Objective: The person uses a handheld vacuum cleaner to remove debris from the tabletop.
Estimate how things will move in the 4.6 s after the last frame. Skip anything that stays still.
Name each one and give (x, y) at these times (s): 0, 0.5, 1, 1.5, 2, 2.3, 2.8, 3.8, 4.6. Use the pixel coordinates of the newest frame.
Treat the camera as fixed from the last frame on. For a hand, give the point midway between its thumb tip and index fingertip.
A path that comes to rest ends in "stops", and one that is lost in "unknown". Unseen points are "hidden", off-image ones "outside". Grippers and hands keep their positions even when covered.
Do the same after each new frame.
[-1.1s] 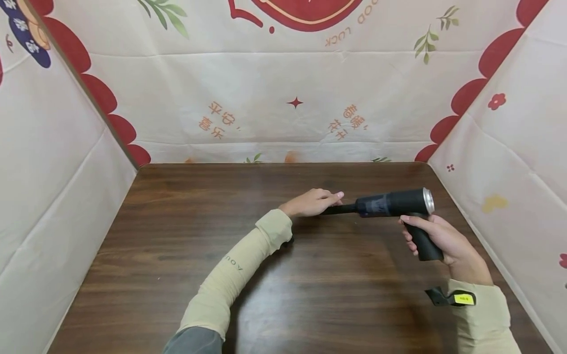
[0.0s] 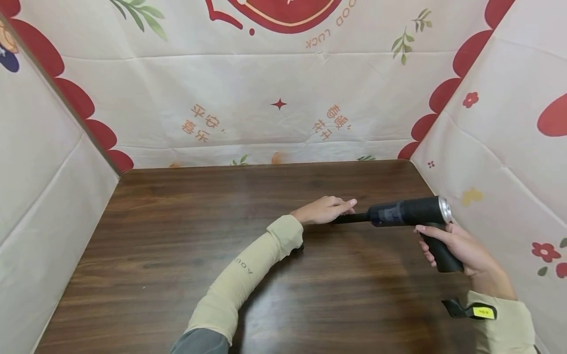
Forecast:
black handheld vacuum cleaner: (413, 213) (424, 213) (429, 214) (426, 218) (420, 226) (418, 226) (393, 212) (372, 207) (366, 199)
left hand: (364, 209) (374, 207) (378, 206) (374, 213) (370, 225) (367, 224) (345, 210) (326, 210) (318, 201)
right hand: (427, 232) (439, 233) (443, 236) (442, 239) (441, 246) (436, 246) (407, 230) (387, 224) (379, 217)

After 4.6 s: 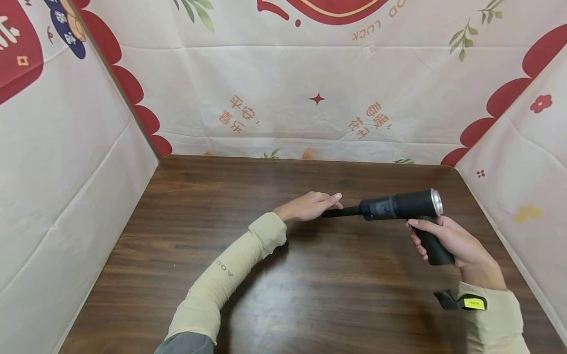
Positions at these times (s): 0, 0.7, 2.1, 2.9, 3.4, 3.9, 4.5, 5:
black handheld vacuum cleaner: (405, 206) (389, 181) (374, 171) (343, 191) (332, 197) (331, 200) (327, 202) (323, 205)
left hand: (350, 203) (334, 204) (326, 205) (301, 192) (290, 199) (288, 201) (285, 202) (284, 205)
right hand: (418, 227) (397, 197) (380, 186) (354, 205) (344, 213) (343, 217) (339, 217) (344, 223)

